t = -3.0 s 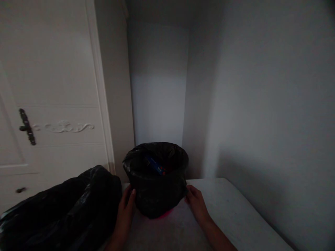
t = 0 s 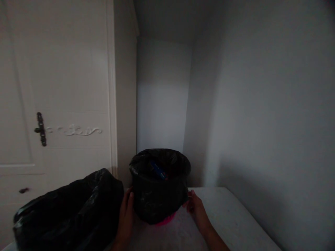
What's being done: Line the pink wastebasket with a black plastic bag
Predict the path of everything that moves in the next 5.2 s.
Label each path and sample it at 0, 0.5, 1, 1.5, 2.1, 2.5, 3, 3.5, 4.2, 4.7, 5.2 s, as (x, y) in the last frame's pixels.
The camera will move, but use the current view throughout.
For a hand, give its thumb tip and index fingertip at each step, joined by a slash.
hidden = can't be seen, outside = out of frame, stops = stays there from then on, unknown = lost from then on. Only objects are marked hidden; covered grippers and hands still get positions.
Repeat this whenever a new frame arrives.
black plastic bag with trash: (160, 185) (159, 185) (159, 186) (159, 186) (159, 184) (157, 173) (161, 171) (163, 170) (164, 166) (164, 160) (165, 157)
left hand: (132, 192)/(134, 188) (134, 193)/(137, 191) (132, 194)/(135, 191) (132, 194)/(134, 191) (130, 189)/(126, 181) (125, 184)/(123, 170) (138, 180)/(135, 166) (146, 171)/(150, 172) (138, 152)/(137, 158) (143, 140)/(141, 128) (149, 133)/(155, 116)
right hand: (191, 189)/(183, 195) (194, 188)/(184, 194) (193, 190)/(184, 199) (193, 190)/(185, 205) (190, 188)/(190, 191) (186, 184)/(185, 192) (195, 171)/(192, 173) (198, 175)/(200, 166) (189, 147)/(190, 155) (183, 133)/(181, 136) (181, 140)/(184, 144)

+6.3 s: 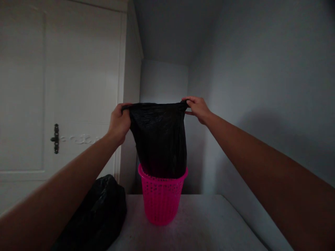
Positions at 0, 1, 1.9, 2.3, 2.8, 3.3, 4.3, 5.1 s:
black plastic bag with trash: (160, 139) (246, 159) (176, 194) (182, 201) (173, 222) (171, 230) (174, 234) (173, 237)
left hand: (129, 110)/(133, 105) (193, 135)/(182, 123) (146, 161)/(148, 152) (157, 167)/(163, 170) (165, 185)/(164, 201) (160, 182)/(162, 198) (162, 189)/(161, 193) (163, 196)/(164, 202)

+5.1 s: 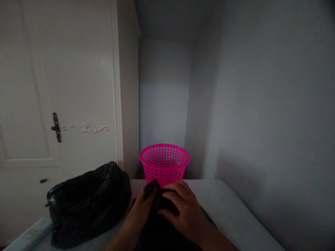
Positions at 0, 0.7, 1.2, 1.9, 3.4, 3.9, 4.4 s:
black plastic bag with trash: (167, 224) (170, 221) (179, 219) (233, 202) (230, 211) stops
empty black plastic bag: (89, 203) (89, 203) (89, 203) (89, 203) hidden (87, 210) (42, 214)
left hand: (160, 187)/(161, 191) (144, 199)/(144, 193) (162, 225)/(166, 202) (153, 179)/(156, 166) unknown
right hand: (158, 212)/(161, 198) (195, 205)/(192, 199) (194, 220)/(182, 204) (230, 179)/(227, 175) (191, 216)/(186, 203) (127, 217)/(123, 219) (83, 201)/(87, 169)

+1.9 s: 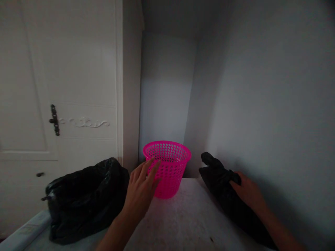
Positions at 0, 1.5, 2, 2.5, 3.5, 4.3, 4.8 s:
empty black plastic bag: (87, 199) hidden (89, 205) (46, 208) (162, 164) (162, 171) (162, 169)
right hand: (231, 178)/(229, 175) (196, 214)/(191, 201) (130, 214)/(124, 216) (87, 197)/(91, 164) unknown

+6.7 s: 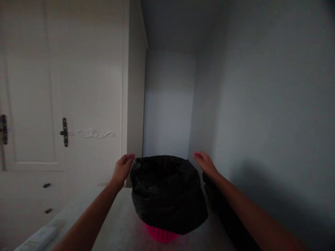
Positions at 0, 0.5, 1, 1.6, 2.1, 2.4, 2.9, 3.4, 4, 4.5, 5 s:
pink plastic wastebasket: (165, 209) (165, 209) (165, 209) (166, 196) stops
left hand: (140, 157)/(140, 158) (167, 180)/(162, 185) (156, 194)/(153, 165) (147, 192)/(143, 184) (148, 195)/(146, 187) stops
right hand: (190, 155)/(189, 157) (175, 181)/(177, 189) (199, 184)/(197, 164) (186, 198)/(188, 187) (188, 198)/(185, 186) (187, 198)/(186, 187) stops

